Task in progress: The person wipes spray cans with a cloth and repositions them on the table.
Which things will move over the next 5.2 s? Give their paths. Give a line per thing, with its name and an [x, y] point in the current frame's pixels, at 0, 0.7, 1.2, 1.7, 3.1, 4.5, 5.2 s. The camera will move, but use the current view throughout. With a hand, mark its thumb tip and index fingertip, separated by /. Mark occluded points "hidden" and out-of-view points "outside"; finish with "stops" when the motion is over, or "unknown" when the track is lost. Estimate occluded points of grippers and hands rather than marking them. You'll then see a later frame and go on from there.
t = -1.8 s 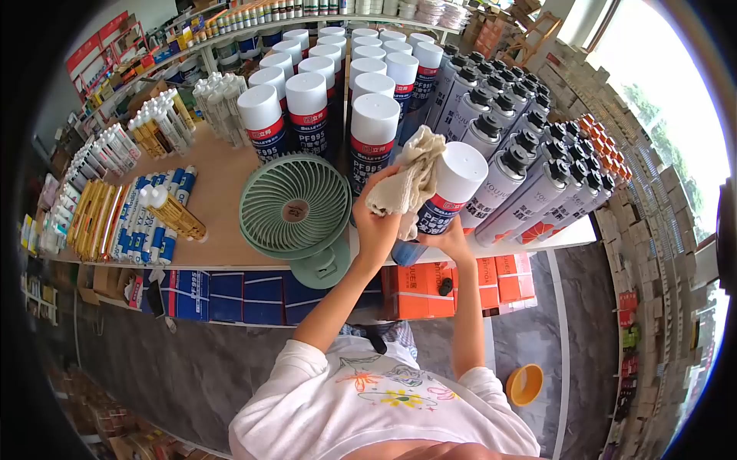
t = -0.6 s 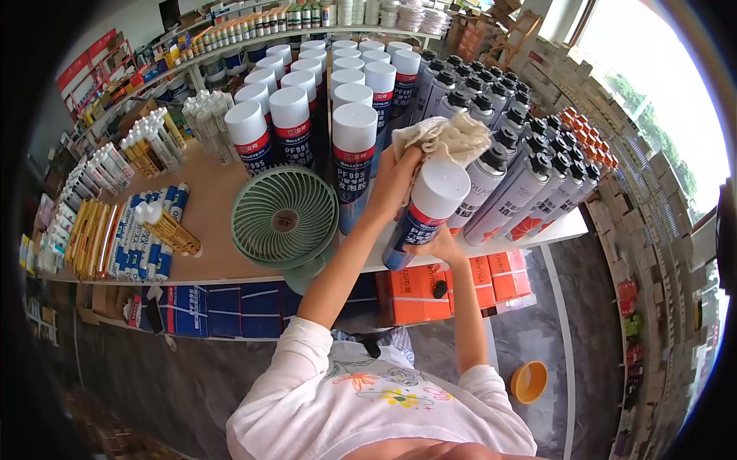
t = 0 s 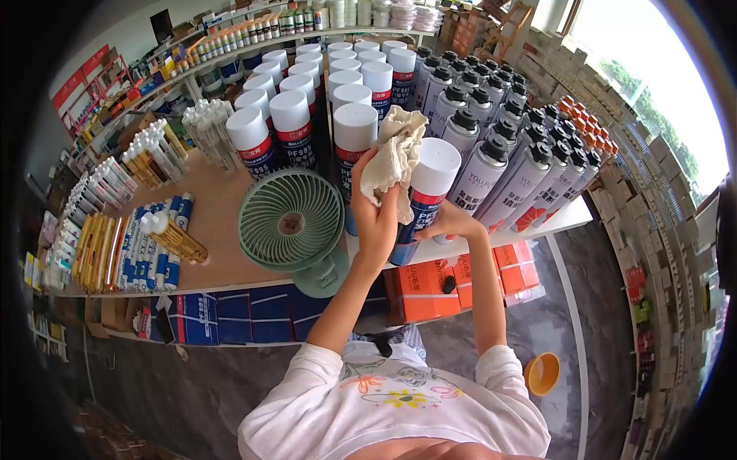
beige cloth: [394, 158] [391, 168] [395, 154] [395, 145] [391, 175] [379, 181] [388, 180]
left hand: [395, 181]/[376, 148] [392, 192]/[376, 163] [388, 175]/[386, 157] [391, 170]/[385, 142] [390, 198]/[383, 168] [381, 205]/[362, 178] [387, 196]/[382, 176]
right hand: [415, 240]/[406, 202] [392, 223]/[433, 197] [400, 242]/[406, 203] [406, 247]/[402, 208] [399, 248]/[408, 203] [389, 239]/[430, 206] [394, 249]/[401, 208]

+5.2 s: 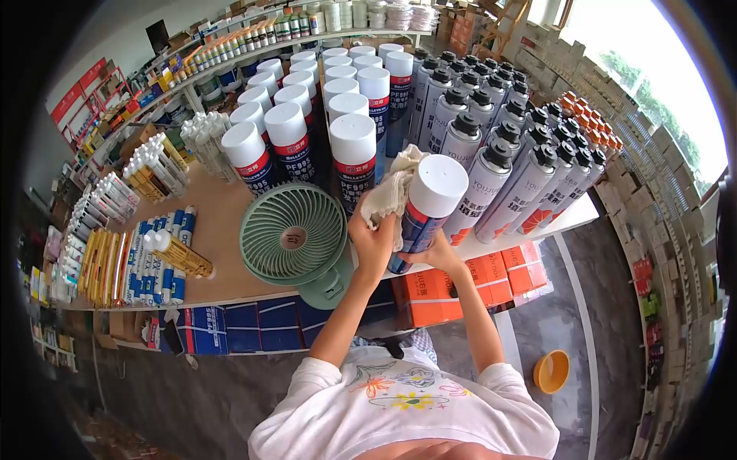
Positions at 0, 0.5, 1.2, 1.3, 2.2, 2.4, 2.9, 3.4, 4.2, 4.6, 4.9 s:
blue spray can with white cap: [421, 223] [425, 216] [419, 217] [419, 217] [418, 221] [421, 221] [419, 222] [423, 217] [432, 207] [420, 209] [419, 203]
beige cloth: [390, 192] [388, 188] [382, 199] [380, 198] [397, 145] [388, 189] [384, 202] [403, 150] [400, 212] [389, 210] [391, 207]
left hand: [390, 208]/[383, 188] [388, 209]/[377, 185] [383, 220]/[368, 196] [382, 220]/[367, 196] [393, 172]/[381, 144] [391, 207]/[379, 184] [385, 224]/[375, 199] [395, 178]/[387, 151] [402, 234]/[385, 212] [389, 230]/[372, 212] [389, 228]/[373, 210]
right hand: [399, 260]/[405, 218] [408, 258]/[403, 216] [413, 258]/[403, 216] [404, 259]/[402, 215] [407, 256]/[401, 221] [415, 257]/[404, 226] [392, 258]/[421, 213] [401, 256]/[410, 215] [418, 252]/[408, 213] [391, 249]/[421, 203] [391, 234]/[427, 210]

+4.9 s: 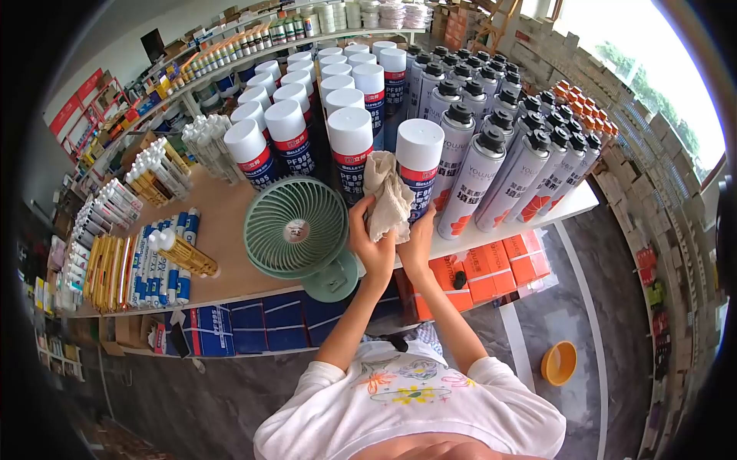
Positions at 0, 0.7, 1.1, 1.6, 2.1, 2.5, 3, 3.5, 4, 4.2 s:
beige cloth: [388, 195] [409, 126] [460, 142] [446, 114] [402, 188] [445, 180] [435, 195] [439, 188] [434, 200] [427, 224]
left hand: [388, 216]/[371, 198] [407, 151]/[394, 126] [427, 154]/[457, 129] [433, 125]/[429, 106] [398, 219]/[394, 193] [438, 213]/[455, 201] [428, 223]/[441, 210] [434, 217]/[447, 208] [427, 230]/[440, 220] [419, 246]/[432, 237]
right hand: [390, 224]/[425, 199] [404, 237]/[418, 196] [401, 234]/[421, 192] [401, 234]/[422, 194] [400, 233]/[424, 194] [395, 231]/[404, 206] [399, 235]/[406, 211] [402, 234]/[408, 211] [397, 231]/[402, 210] [396, 231]/[401, 212]

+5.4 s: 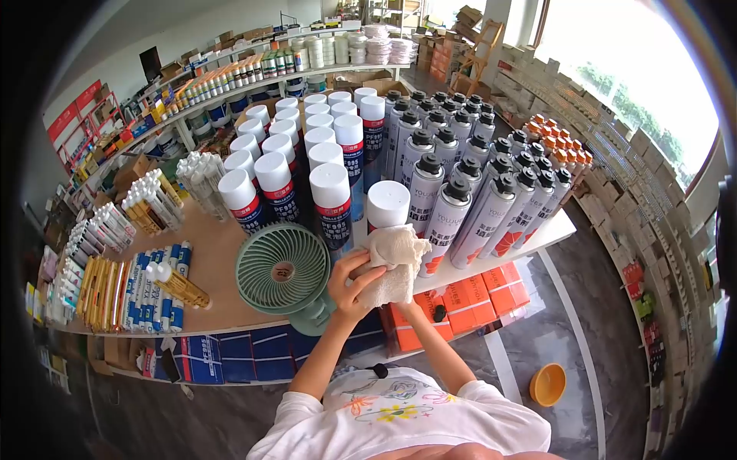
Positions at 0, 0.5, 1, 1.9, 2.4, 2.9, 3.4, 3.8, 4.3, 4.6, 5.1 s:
beige cloth: [393, 262] [396, 263] [394, 260] [394, 258] [395, 260] [394, 256] [399, 249] [394, 264] [380, 273] [384, 259] [384, 265]
left hand: [387, 279]/[384, 268] [394, 281]/[399, 274] [393, 278]/[396, 272] [395, 276]/[399, 271] [393, 279]/[395, 268] [392, 278]/[394, 268] [395, 274]/[402, 268] [393, 284]/[398, 277] [377, 290]/[376, 281] [380, 279]/[379, 271] [380, 279]/[377, 269]
right hand: [379, 280]/[384, 262] [380, 275]/[386, 253] [371, 269]/[383, 245] [368, 274]/[377, 254] [382, 275]/[385, 248] [375, 273]/[381, 253] [372, 273]/[380, 257] [368, 272]/[375, 258] [380, 270]/[385, 256] [387, 270]/[393, 251] [409, 249]/[393, 245]

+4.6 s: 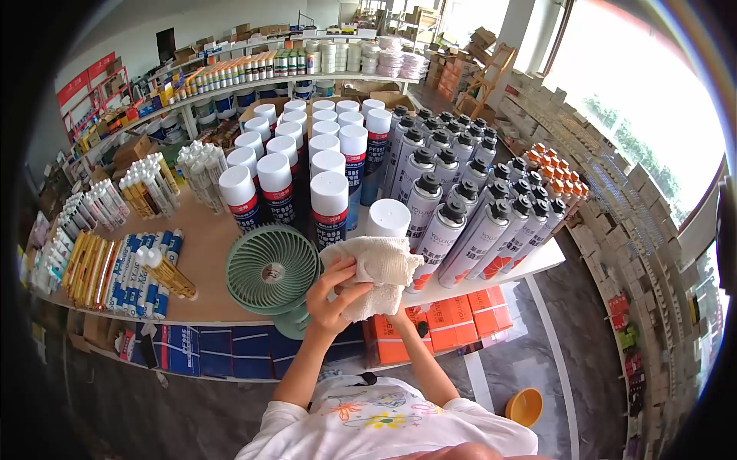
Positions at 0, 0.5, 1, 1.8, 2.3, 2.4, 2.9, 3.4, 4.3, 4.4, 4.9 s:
beige cloth: [375, 271] [374, 277] [388, 262] [363, 278] [376, 279] [378, 284] [379, 279] [380, 279] [378, 268] [377, 280] [380, 268]
left hand: [370, 290]/[370, 283] [368, 290]/[366, 281] [385, 282]/[387, 273] [356, 286]/[358, 282] [368, 289]/[370, 282] [367, 296]/[373, 291] [371, 297]/[378, 291] [376, 296]/[381, 287] [373, 288]/[379, 281] [373, 298]/[380, 292] [374, 285]/[380, 282]
right hand: [376, 282]/[383, 264] [399, 264]/[384, 258] [369, 287]/[378, 264] [368, 276]/[384, 261] [366, 284]/[377, 270] [363, 285]/[375, 269] [377, 296]/[380, 273] [367, 289]/[372, 271] [360, 283]/[368, 268] stops

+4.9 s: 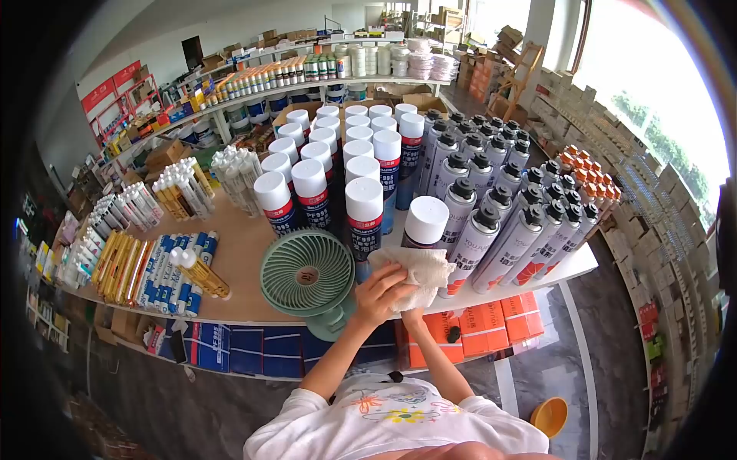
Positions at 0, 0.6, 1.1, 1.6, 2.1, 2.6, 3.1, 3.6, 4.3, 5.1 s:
beige cloth: [413, 274] [421, 270] [431, 263] [430, 279] [422, 284] [415, 290] [414, 296] [433, 271] [429, 291] [420, 302]
left hand: [407, 290]/[413, 287] [414, 290]/[418, 281] [420, 283]/[427, 275] [424, 297]/[432, 293] [415, 302]/[418, 296] [410, 304]/[410, 299] [406, 311]/[406, 303] [426, 293]/[433, 286] [422, 308]/[428, 304] [407, 318]/[417, 312]
right hand: [393, 292]/[403, 276] [401, 296]/[411, 276] [406, 292]/[414, 268] [403, 285]/[413, 270] [401, 291]/[412, 276] [396, 289]/[408, 274] [419, 298]/[423, 276] [411, 292]/[418, 279] unknown

